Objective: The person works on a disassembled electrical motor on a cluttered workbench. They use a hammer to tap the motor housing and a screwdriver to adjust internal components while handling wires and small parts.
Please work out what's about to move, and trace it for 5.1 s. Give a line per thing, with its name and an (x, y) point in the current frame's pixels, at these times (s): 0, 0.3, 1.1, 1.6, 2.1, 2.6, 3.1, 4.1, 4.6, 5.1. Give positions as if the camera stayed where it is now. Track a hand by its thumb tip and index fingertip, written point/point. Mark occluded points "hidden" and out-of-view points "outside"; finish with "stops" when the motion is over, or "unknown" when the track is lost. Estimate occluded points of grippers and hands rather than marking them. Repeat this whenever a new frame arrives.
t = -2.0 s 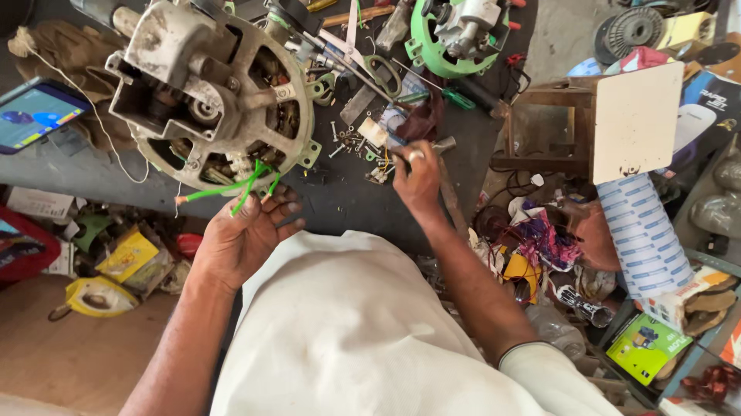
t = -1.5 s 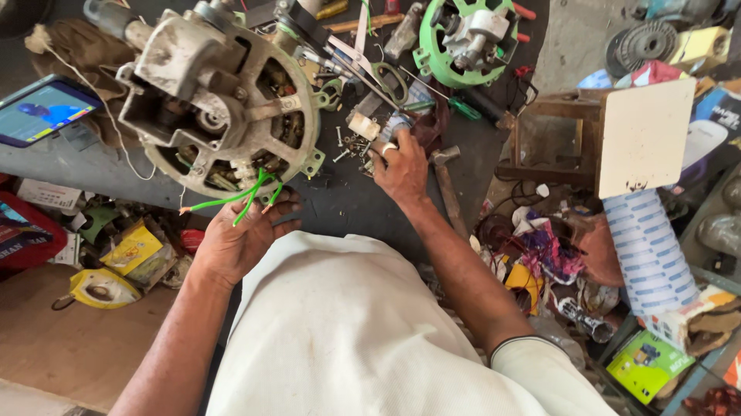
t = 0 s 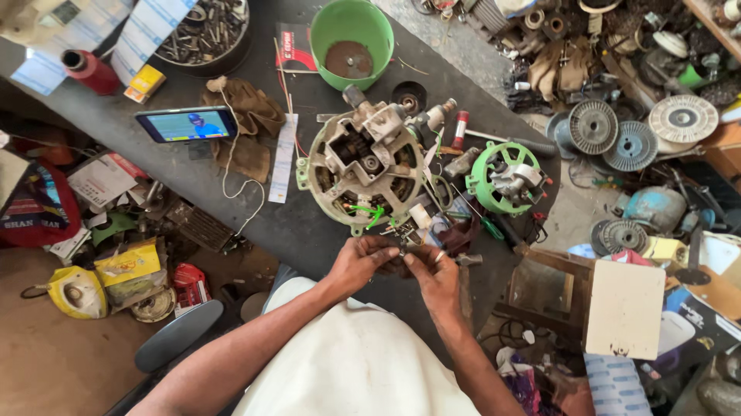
small metal nut: (402, 252) (400, 252) (413, 246) (416, 259) (368, 263) (353, 240) (339, 221) (361, 229) (348, 229) (336, 200)
left hand: (393, 251)/(399, 250) (391, 248)/(396, 247) (371, 242)/(341, 206) (365, 243)/(346, 215) (361, 273)/(359, 260) (345, 239)/(342, 253) (334, 213)/(326, 227) (325, 193)/(326, 207) (324, 193)/(327, 203) (320, 177)/(329, 187)
right hand: (406, 259)/(408, 252) (402, 256)/(406, 250) (419, 249)/(422, 245) (418, 261)/(422, 255) (376, 265)/(377, 260) (356, 246)/(359, 242) (341, 226)/(347, 223) (357, 231)/(366, 229) (345, 231)/(354, 228) (333, 204)/(342, 201)

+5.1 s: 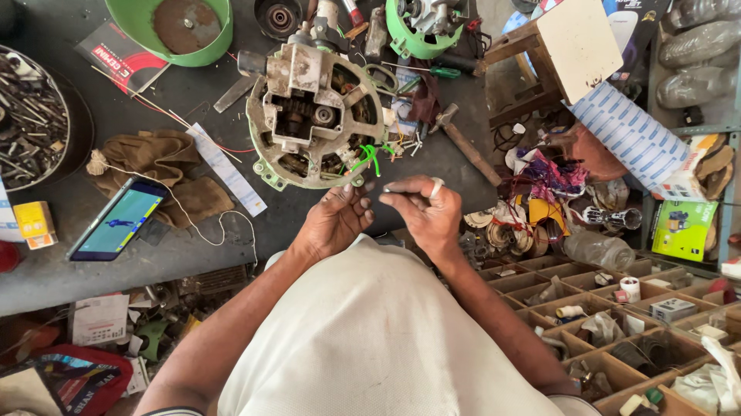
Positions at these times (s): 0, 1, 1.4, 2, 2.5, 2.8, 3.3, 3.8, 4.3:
small metal nut: (384, 192) (356, 184) (357, 183) (358, 187) hidden hidden hidden hidden hidden
left hand: (346, 184)/(359, 184) (349, 184)/(368, 172) (350, 185)/(371, 174) (354, 190)/(367, 176) (358, 188)/(369, 181) (356, 188)/(366, 184) (349, 185)/(367, 176) (350, 185)/(366, 183) (346, 188)/(363, 185)
right hand: (385, 196)/(391, 189) (362, 187)/(369, 182) (363, 183)/(375, 176) (368, 185)/(384, 180) (388, 212)/(403, 179) (391, 224)/(406, 183) (380, 198)/(389, 177) (367, 186)/(370, 177) (363, 190)/(363, 181)

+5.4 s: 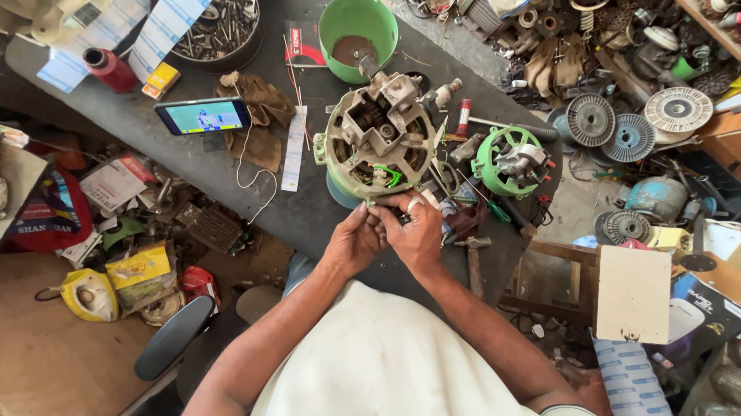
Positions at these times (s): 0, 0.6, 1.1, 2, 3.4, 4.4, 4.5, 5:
left hand: (361, 203)/(375, 211) (362, 205)/(380, 209) (365, 205)/(379, 210) (383, 211)/(380, 202) (381, 203)/(374, 197) (383, 205)/(377, 200) (383, 206)/(377, 201) (338, 151)/(335, 145)
right hand: (376, 207)/(381, 200) (382, 206)/(391, 198) (404, 164)/(410, 157) (390, 208)/(380, 200) (383, 204)/(366, 203) (383, 207)/(369, 204) (383, 208)/(369, 205) (435, 209)/(435, 200)

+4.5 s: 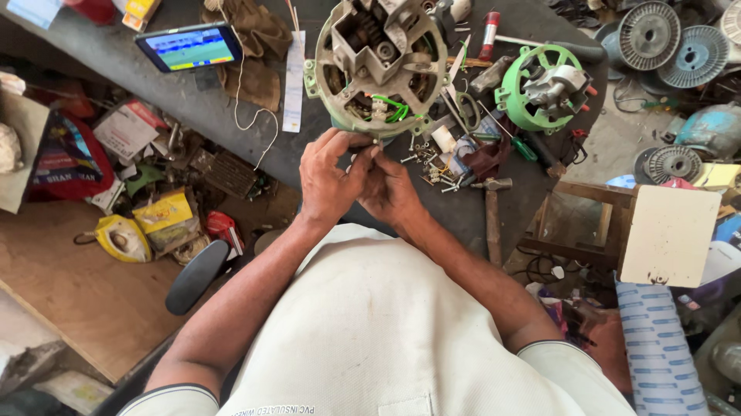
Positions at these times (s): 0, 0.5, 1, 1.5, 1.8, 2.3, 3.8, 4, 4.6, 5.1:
large green electric motor with metal gearbox and green wires: (377, 65) (377, 65) (397, 71) (458, 71) (444, 103) (412, 107) (440, 34) (426, 40) (421, 53) (434, 58)
green-handled screwdriver: (511, 138) (511, 138) (511, 138) (511, 138) (511, 138) (511, 138) (511, 138) (511, 138) (530, 144) (517, 211)
left hand: (374, 149)/(367, 143) (315, 82)/(314, 76) outside outside outside (342, 29)/(337, 44) (437, 110)/outside (431, 115)/outside (438, 115)/outside (460, 150)/outside
right hand: (381, 151)/(367, 148) (440, 151)/(442, 141) (469, 94)/(471, 58) (481, 111)/(465, 109) (488, 134)/(467, 143) (492, 104)/(474, 121) (539, 33)/(525, 48) (565, 154)/(568, 155) (533, 160)/(545, 145) (522, 221)/(539, 207)

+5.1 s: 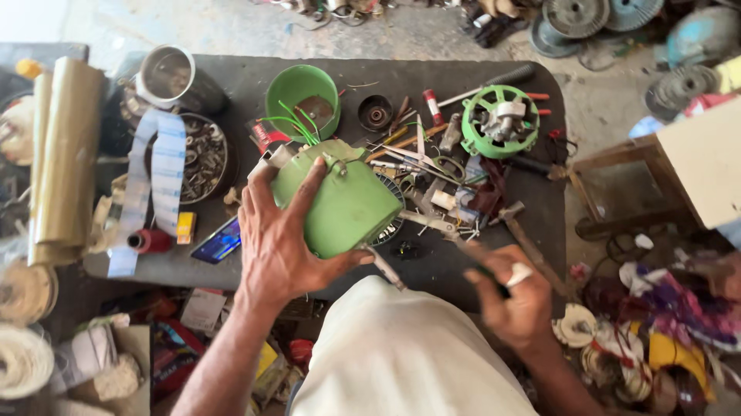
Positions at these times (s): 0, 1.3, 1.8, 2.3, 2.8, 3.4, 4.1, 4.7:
large green electric motor with metal gearbox and green wires: (330, 196) (303, 204) (308, 209) (316, 213) (324, 214) stops
green-handled screwdriver: (472, 261) (397, 255) (408, 267) (413, 277) (414, 272) (413, 270) (413, 272) (414, 258)
left hand: (370, 255)/(319, 161) (339, 265)/(316, 175) (342, 273)/(317, 182) (354, 273)/(314, 195) (357, 276)/(326, 200) (355, 280)/(351, 201) (354, 275)/(350, 204) (356, 270)/(329, 181)
right hand: (475, 270)/(478, 254) (403, 276)/(402, 253) (407, 286)/(417, 273) (421, 285)/(409, 280) (413, 289)/(419, 277) (418, 281)/(410, 280) (421, 277)/(408, 274) (416, 273)/(420, 263)

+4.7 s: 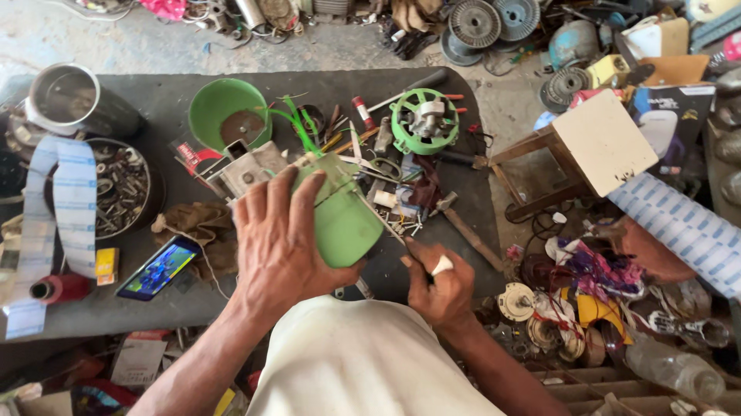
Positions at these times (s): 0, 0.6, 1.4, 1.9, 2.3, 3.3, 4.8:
large green electric motor with metal gearbox and green wires: (315, 206) (308, 192) (355, 174) (329, 160) (323, 148) (297, 211) (300, 205)
green-handled screwdriver: (402, 242) (438, 202) (450, 184) (446, 169) (435, 169) (394, 254) (369, 268)
left hand: (355, 259)/(317, 173) (361, 246)/(303, 149) (345, 246)/(328, 159) (324, 234)/(279, 142) (315, 225)/(278, 120) (320, 270)/(308, 192) (323, 267)/(304, 195)
right hand: (408, 254)/(411, 244) (398, 230)/(408, 198) (432, 172)/(417, 172) (420, 153)/(412, 147) (410, 156)/(392, 156) (391, 271)/(400, 253) (367, 285)/(375, 267)

